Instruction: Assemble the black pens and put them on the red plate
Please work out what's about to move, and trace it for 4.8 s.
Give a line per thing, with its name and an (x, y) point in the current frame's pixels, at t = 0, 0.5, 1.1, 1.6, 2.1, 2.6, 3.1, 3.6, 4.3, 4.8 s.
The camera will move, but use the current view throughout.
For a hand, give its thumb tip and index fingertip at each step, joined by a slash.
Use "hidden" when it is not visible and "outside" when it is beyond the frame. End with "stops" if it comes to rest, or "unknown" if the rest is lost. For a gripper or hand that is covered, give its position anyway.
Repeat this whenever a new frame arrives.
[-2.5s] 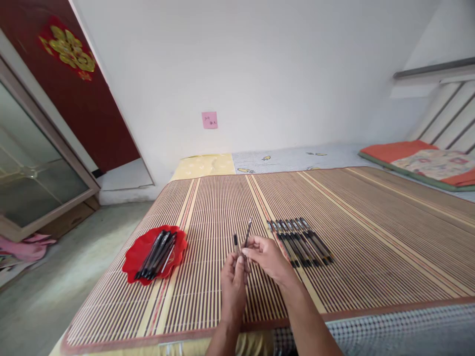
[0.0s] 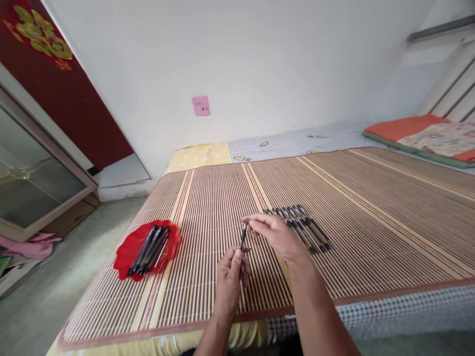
black pen cap: hidden hidden hidden hidden hidden hidden hidden hidden (254, 224) (255, 213)
left hand: (242, 248)/(250, 252) (243, 249)/(251, 253) (244, 249)/(252, 255) (244, 249)/(251, 253) (245, 249)/(251, 254) (244, 249)/(250, 253) (245, 249)/(250, 254) (238, 246)/(240, 250) stops
right hand: (249, 222)/(240, 221) (247, 219)/(248, 228) (245, 226)/(242, 228) (245, 226)/(242, 227) (244, 226)/(245, 229) (244, 226)/(244, 229) (244, 226)/(243, 230) (255, 220)/(256, 218) (259, 226)/(256, 228) (251, 217)/(252, 217)

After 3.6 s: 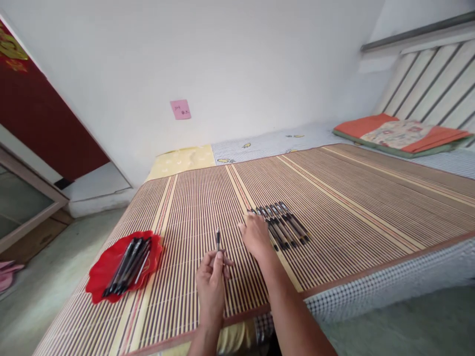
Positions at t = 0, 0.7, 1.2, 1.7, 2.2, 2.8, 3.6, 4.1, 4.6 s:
black pen barrel: (218, 249) (219, 249) (221, 251) (224, 250) (224, 250) (221, 250) (123, 264) (128, 264) hidden
black pen cap: hidden (239, 226) (236, 215) (234, 216) (227, 232) (222, 233) hidden hidden hidden
left hand: (222, 251)/(224, 254) (220, 251)/(224, 254) (222, 251)/(227, 255) (226, 252)/(231, 257) (222, 252)/(233, 259) (224, 254)/(227, 260) (121, 264)/(123, 264) (119, 262)/(120, 263) (178, 236)/(178, 245)
right hand: (239, 222)/(241, 220) (244, 227)/(241, 230) (233, 220)/(234, 219) (231, 221)/(229, 219) (226, 226)/(219, 228) (218, 232)/(218, 238) (227, 231)/(227, 234) (226, 232)/(226, 238) (229, 241)/(229, 245)

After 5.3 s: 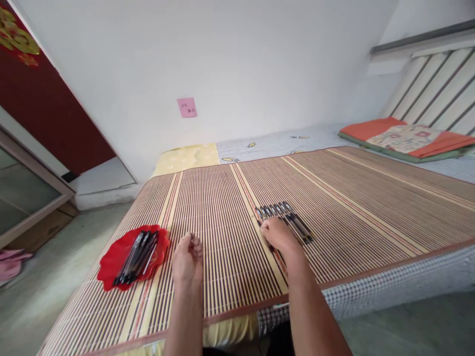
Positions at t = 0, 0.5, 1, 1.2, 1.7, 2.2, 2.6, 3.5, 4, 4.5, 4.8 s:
black pen barrel: (254, 239) (254, 239) (254, 239) (254, 239) (254, 239) (254, 239) (245, 242) (221, 233) (223, 231) (228, 228) (235, 228)
thin pen refill: hidden hidden hidden hidden hidden (256, 233) (251, 238) (232, 229) (236, 229) (244, 225) (265, 205)
left hand: (192, 230)/(192, 238) (199, 231)/(199, 236) (200, 231)/(200, 237) (201, 231)/(201, 237) (201, 231)/(201, 237) (203, 232)/(202, 237) (207, 232)/(206, 238) (237, 234)/(238, 241) (238, 234)/(237, 241) (237, 234)/(242, 234) (238, 238)/(242, 233)

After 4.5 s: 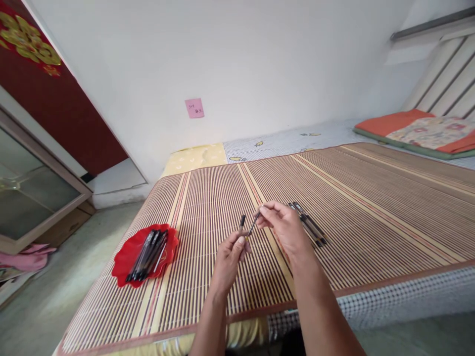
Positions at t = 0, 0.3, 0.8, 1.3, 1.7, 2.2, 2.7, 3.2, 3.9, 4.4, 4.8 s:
black pen barrel: (240, 232) (248, 232) (256, 235) hidden hidden hidden hidden hidden hidden hidden hidden
thin pen refill: (253, 225) (276, 205) (272, 209) (263, 216) hidden hidden hidden hidden hidden hidden hidden
left hand: (246, 235)/(251, 235) (247, 239)/(251, 234) (249, 241)/(253, 237) (254, 244)/(261, 246) (249, 239)/(260, 244) (247, 235)/(253, 231) (248, 234)/(254, 228) (253, 240)/(261, 246) (246, 236)/(248, 228) (244, 233)/(250, 241) (248, 233)/(256, 241)
right hand: (259, 207)/(259, 210) (295, 192)/(292, 196) (292, 194)/(289, 194) (267, 209)/(261, 207) (250, 219)/(242, 219) (240, 221)/(235, 223) (244, 213)/(244, 218) (250, 217)/(246, 224) (238, 217)/(243, 228) (242, 218)/(234, 224) (245, 217)/(241, 226)

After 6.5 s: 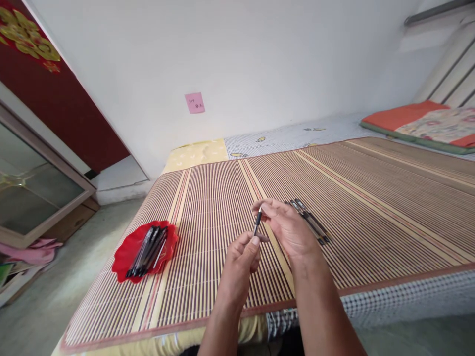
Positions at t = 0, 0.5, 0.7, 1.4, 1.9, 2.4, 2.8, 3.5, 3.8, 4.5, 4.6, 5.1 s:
black pen barrel: (256, 229) (259, 231) (259, 231) (258, 230) (257, 230) (256, 229) (255, 230) (212, 225) (219, 226) (220, 228) (222, 227) (236, 228)
black pen cap: hidden hidden hidden hidden hidden hidden hidden (268, 209) (264, 213) (256, 220) (253, 224) (260, 200)
left hand: (259, 236)/(266, 242) (260, 238)/(269, 246) (262, 237)/(267, 243) (261, 237)/(267, 242) (261, 237)/(266, 241) (262, 236)/(265, 240) (259, 236)/(263, 238) (216, 224)/(222, 227) (222, 225)/(228, 227) (220, 224)/(230, 229) (221, 223)/(231, 230) (237, 228)/(242, 236)
right hand: (260, 205)/(260, 209) (261, 207)/(258, 210) (260, 208)/(263, 207) (264, 204)/(257, 202) (263, 204)/(257, 205) (265, 202)/(258, 202) (258, 207)/(257, 210) (238, 224)/(244, 218) (256, 221)/(264, 215) (259, 225)/(257, 227) (258, 227)/(255, 226) (258, 201)/(260, 201)

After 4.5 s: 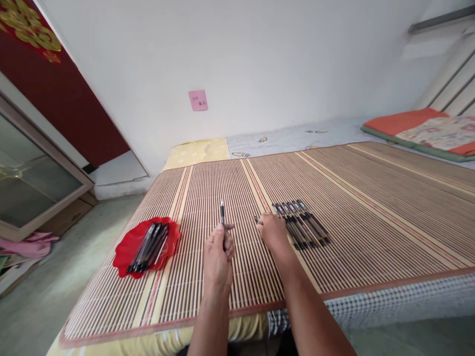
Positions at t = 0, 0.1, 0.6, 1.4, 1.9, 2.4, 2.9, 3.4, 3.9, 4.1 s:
black pen barrel: (223, 226) (226, 225) (240, 227) (245, 228) (187, 235) (149, 239) (150, 241) hidden hidden hidden
black pen cap: (258, 220) (255, 223) (265, 199) (251, 210) hidden hidden hidden hidden hidden hidden
left hand: (224, 222)/(233, 227) (225, 221)/(235, 228) (241, 227)/(245, 235) (241, 227)/(253, 238) unknown
right hand: (260, 224)/(258, 226) (259, 226)/(256, 225) (263, 200)/(264, 200) (249, 212)/(249, 214) (256, 205)/(253, 209) (251, 212)/(249, 216) (254, 212)/(252, 217) (255, 213)/(255, 217) (243, 226)/(244, 233) (239, 239)/(242, 245)

